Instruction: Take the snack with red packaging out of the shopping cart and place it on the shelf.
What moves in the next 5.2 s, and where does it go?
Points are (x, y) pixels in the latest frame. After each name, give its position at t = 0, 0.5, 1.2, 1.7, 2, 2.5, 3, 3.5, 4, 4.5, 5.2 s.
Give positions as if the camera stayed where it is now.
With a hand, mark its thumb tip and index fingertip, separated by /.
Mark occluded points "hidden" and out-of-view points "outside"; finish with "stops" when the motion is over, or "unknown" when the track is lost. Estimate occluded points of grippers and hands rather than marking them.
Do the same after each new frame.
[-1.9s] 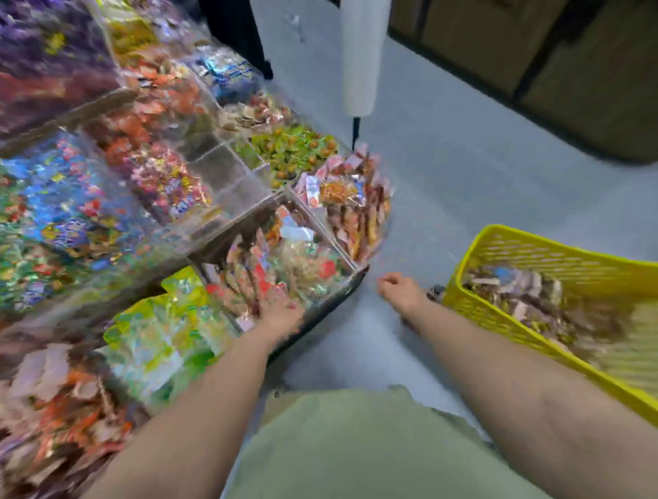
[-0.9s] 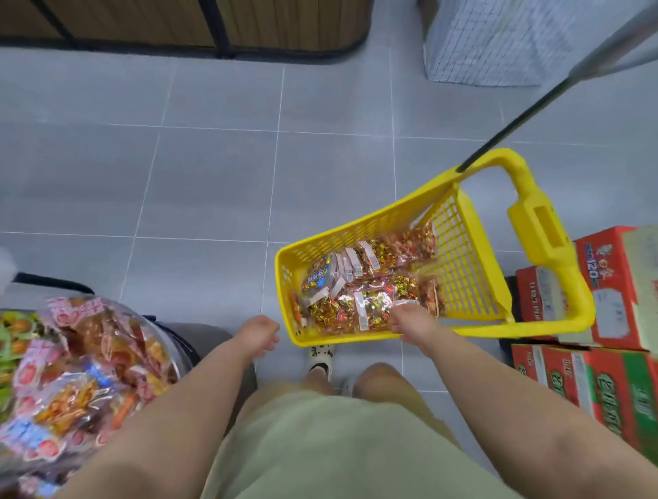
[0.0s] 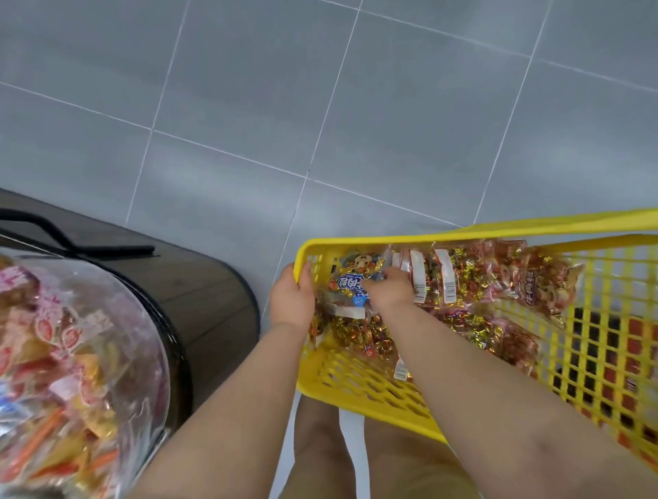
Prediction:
yellow shopping cart: (473, 324) (497, 340) (497, 340) (497, 340) (497, 340) (497, 340) (497, 340) (497, 340) (497, 340) (497, 340) hidden
blue snack packet: (353, 278) (360, 313) (262, 307) (372, 286) (356, 294) (340, 303) (270, 331) hidden hidden hidden hidden
red snack packet: (352, 329) (353, 327) (354, 323) (374, 342) (365, 343) (352, 349) (310, 363) (152, 448) outside outside outside
red snack packet: hidden hidden hidden hidden (440, 322) (423, 320) (440, 355) outside outside outside outside
left hand: (304, 260)/(310, 273) (323, 278)/(324, 290) (250, 300)/(250, 297) (363, 280)/(352, 280) (367, 305)/(350, 295) (360, 325)/(337, 305) (302, 344)/(283, 336) (81, 455)/(118, 412) outside outside unknown
right hand: (362, 278)/(377, 274) (379, 321)/(380, 302) (366, 314)/(363, 298) (396, 322)/(399, 324) (435, 329)/(456, 320) (411, 355)/(431, 323) (423, 362)/(427, 364) (237, 391)/(194, 444) outside outside outside

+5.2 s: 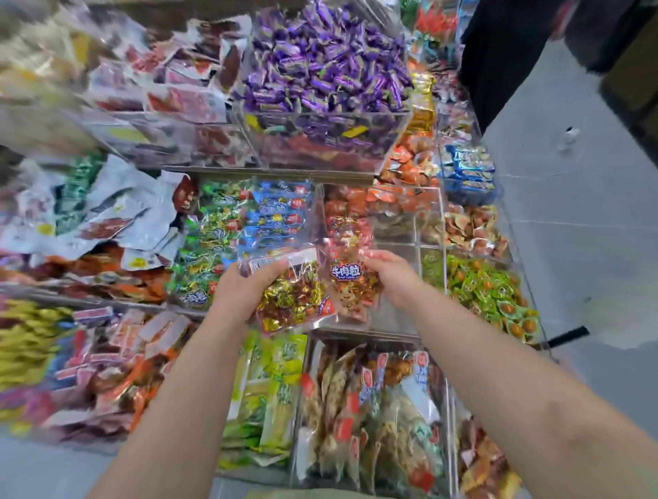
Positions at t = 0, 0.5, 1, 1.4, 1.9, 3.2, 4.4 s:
blue snack packet: hidden (257, 215) (258, 211) (259, 212) (260, 212) (271, 263) (269, 264)
red snack packet: (291, 292) (264, 240) (266, 229) (266, 229) (265, 231) (326, 290) (329, 284)
red snack packet: (352, 281) (347, 290) (352, 272) (354, 280) (349, 269) (348, 261) (348, 261)
left hand: (289, 256)/(259, 263) (277, 220)/(264, 225) (275, 220)/(268, 224) (277, 217)/(270, 223) (280, 222)/(272, 224) (269, 239)/(258, 239) (270, 245)/(243, 248)
right hand: (360, 259)/(359, 257) (346, 305)/(358, 291) (331, 294)/(375, 272) (335, 299)/(388, 263) (344, 287)/(377, 248) (343, 297)/(361, 288) (356, 242)/(388, 253)

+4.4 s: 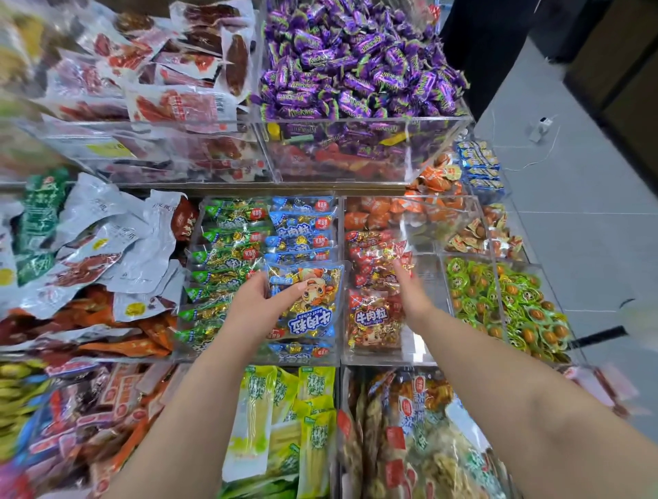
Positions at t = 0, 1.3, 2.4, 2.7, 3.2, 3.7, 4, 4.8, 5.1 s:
blue snack packet: (305, 301) (252, 323) (279, 323) (287, 316) (282, 334) (300, 327) stops
left hand: (304, 278)/(272, 284) (249, 319)/(225, 289) (268, 345)/(262, 330) (277, 316)/(291, 276) (258, 334)/(251, 317) (270, 343)/(275, 275) (322, 341)/(317, 279) (334, 327)/(318, 258) (336, 332)/(319, 261)
right hand: (387, 260)/(415, 267) (328, 305)/(342, 276) (334, 308)/(338, 280) (333, 309)/(340, 281) (333, 310)/(339, 281) (333, 309)/(342, 282) (334, 310)/(338, 282) (354, 332)/(369, 356) (354, 332)/(371, 361)

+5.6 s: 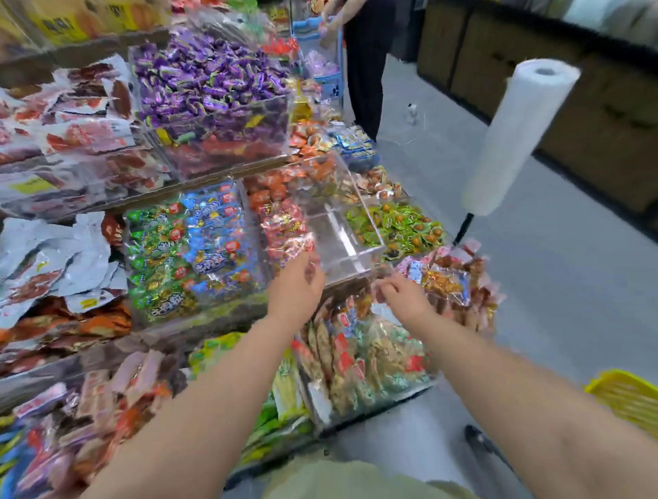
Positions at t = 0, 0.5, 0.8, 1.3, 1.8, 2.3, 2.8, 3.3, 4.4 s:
yellow shopping cart: (627, 401) (627, 401) (627, 401) (627, 401) outside outside outside stops
red snack packet: hidden hidden hidden hidden outside outside outside (646, 464) hidden
dark red snack packet: hidden hidden hidden hidden outside outside outside outside (646, 451)
left hand: (317, 270)/(319, 267) (513, 451)/(524, 461) (571, 458)/(578, 466) (600, 397)/(601, 400) (589, 386)/(574, 388) (598, 392)/(574, 385) outside (657, 441)/(636, 435) outside/(637, 429)
right hand: (380, 283)/(375, 296) outside outside outside outside outside outside outside outside

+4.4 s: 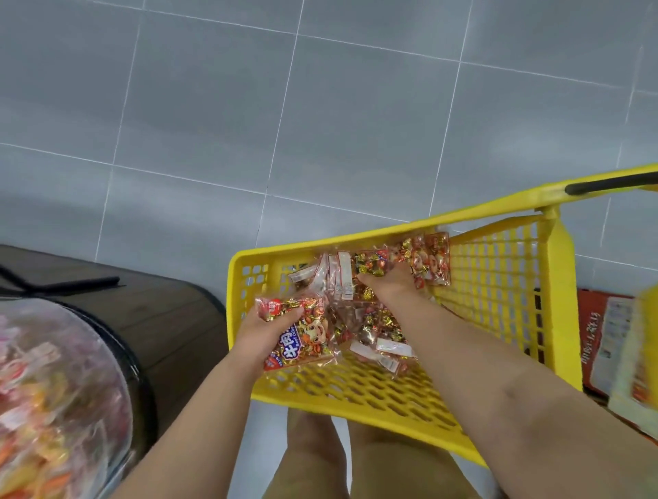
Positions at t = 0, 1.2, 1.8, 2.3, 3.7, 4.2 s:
dark red snack packet: (298, 331) outside outside outside outside outside
red snack packet: (365, 270) outside outside outside outside outside
left hand: (306, 308)/(290, 300) outside unknown
right hand: (358, 273)/(397, 262) outside outside outside outside outside

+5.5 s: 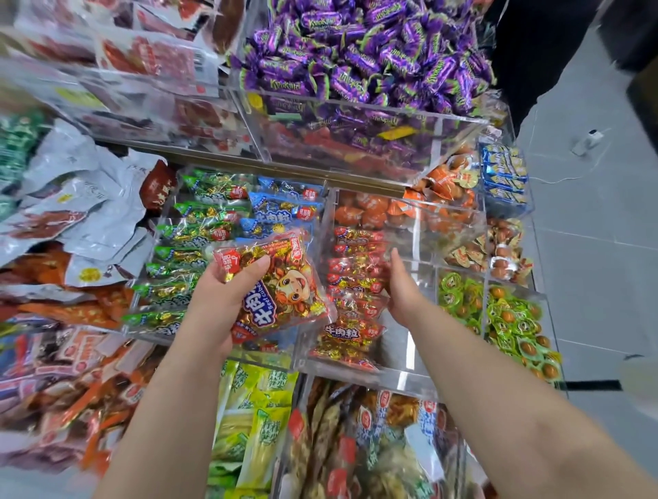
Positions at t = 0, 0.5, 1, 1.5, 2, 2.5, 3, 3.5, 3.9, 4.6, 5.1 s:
red snack packet: hidden hidden hidden (323, 290) (328, 268) (332, 264) (345, 272) (390, 309) (398, 319) (367, 338) (349, 333)
dark red snack packet: (273, 287) (297, 305) (364, 318) (443, 277) (417, 263) (415, 249) (418, 249) (421, 255) stops
left hand: (268, 263)/(258, 254) (299, 284)/(279, 269) (371, 277)/(334, 267) (322, 260)/(310, 252) (326, 237)/(321, 236) (329, 232)/(327, 228) (338, 247)/(346, 247) (356, 286)/(350, 268) (373, 321)/(382, 294) (337, 358)/(341, 357) (331, 358)/(331, 365)
right hand: (389, 247)/(364, 265) (384, 244)/(365, 258) (371, 305)/(389, 266) (456, 266)/(467, 264) (418, 285)/(426, 280) (422, 249)/(423, 257) (421, 254)/(419, 255) (393, 316)/(396, 286) (417, 296)/(406, 305) (379, 348)/(373, 334) (365, 332)/(348, 325)

